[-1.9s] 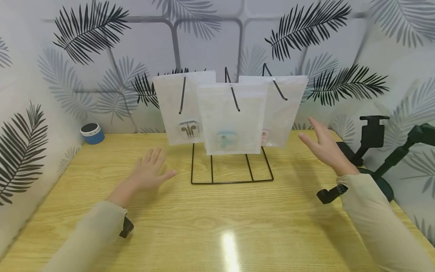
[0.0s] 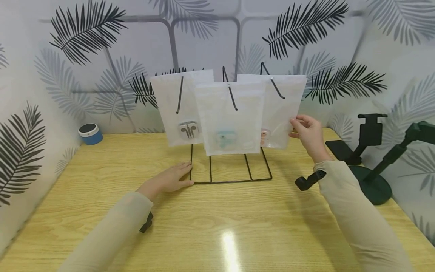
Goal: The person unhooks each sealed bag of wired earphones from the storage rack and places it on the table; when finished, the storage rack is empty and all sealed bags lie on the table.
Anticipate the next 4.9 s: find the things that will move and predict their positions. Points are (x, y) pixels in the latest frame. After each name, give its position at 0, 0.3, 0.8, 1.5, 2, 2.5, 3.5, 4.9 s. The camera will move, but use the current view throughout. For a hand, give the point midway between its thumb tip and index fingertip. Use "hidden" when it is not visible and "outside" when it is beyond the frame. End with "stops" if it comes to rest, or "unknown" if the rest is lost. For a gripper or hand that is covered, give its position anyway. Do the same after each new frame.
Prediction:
white sealed bag with pink earphones: (274, 112) (274, 112) (277, 115) (282, 122) (286, 129) (292, 135) (314, 149) (325, 146)
right hand: (285, 120) (286, 120) (291, 123) (300, 130) (304, 135) (311, 142) (339, 156) (342, 143)

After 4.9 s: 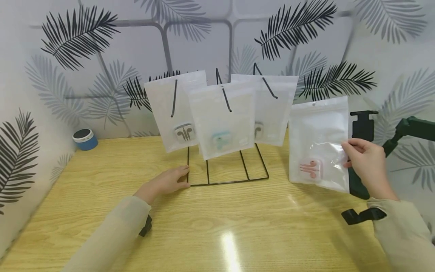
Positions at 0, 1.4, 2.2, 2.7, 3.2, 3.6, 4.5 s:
white sealed bag with pink earphones: (319, 144) (304, 146) (296, 153) (294, 155) (293, 155) (294, 155) (298, 158)
right hand: (335, 141) (315, 138) (309, 145) (308, 149) (307, 149) (307, 149) (307, 110)

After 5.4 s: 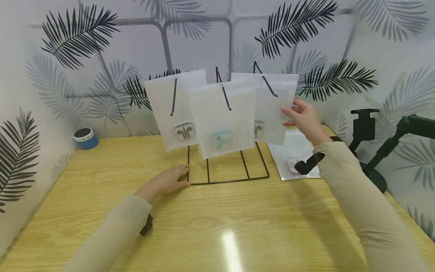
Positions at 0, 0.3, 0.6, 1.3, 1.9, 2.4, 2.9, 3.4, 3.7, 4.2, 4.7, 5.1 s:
white sealed bag with black earphones: (268, 109) (268, 109) (268, 110) (269, 114) (271, 119) (275, 124) (281, 130) (284, 134) (287, 136) (302, 153) (315, 173) (321, 189)
right hand: (277, 107) (277, 107) (277, 109) (278, 113) (284, 119) (289, 124) (294, 130) (299, 135) (305, 138) (325, 152) (337, 167) (343, 179)

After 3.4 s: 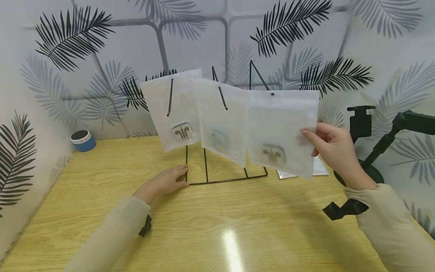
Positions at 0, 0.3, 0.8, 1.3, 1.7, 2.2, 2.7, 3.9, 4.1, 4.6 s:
white sealed bag with black earphones: (281, 132) (285, 134) (304, 152) hidden hidden (335, 198) (333, 218) (330, 219) (330, 218) (322, 223)
right hand: (296, 133) (302, 135) (321, 150) (333, 164) (340, 176) (342, 182) (336, 196) (338, 198) (338, 198) (337, 184)

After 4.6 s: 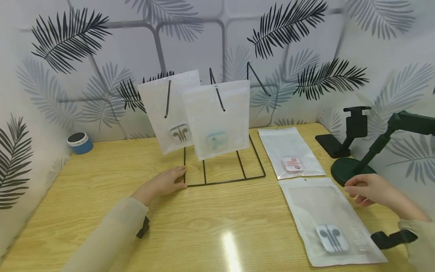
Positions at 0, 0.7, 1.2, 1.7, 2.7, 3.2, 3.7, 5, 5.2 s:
white sealed bag with light blue earphones: (217, 119) (217, 119) (217, 119) (218, 120) (220, 121) (221, 123) (222, 125) (225, 133) (226, 136)
right hand: (334, 184) (281, 138) (251, 122) (246, 119) (241, 120) (242, 122) (243, 123) (248, 129) (250, 130)

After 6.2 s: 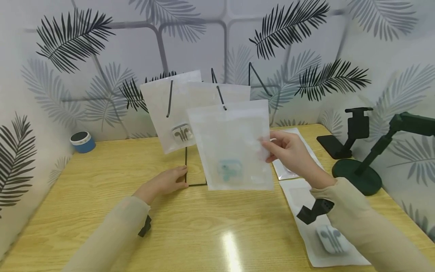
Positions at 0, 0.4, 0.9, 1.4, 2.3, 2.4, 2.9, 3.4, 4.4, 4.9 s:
white sealed bag with light blue earphones: (232, 146) (235, 150) (242, 162) (248, 187) (259, 214) (257, 216) (261, 224) stops
right hand: (258, 141) (262, 145) (269, 157) (275, 176) (278, 193) (278, 193) (279, 204) (279, 210) (277, 206) (278, 206)

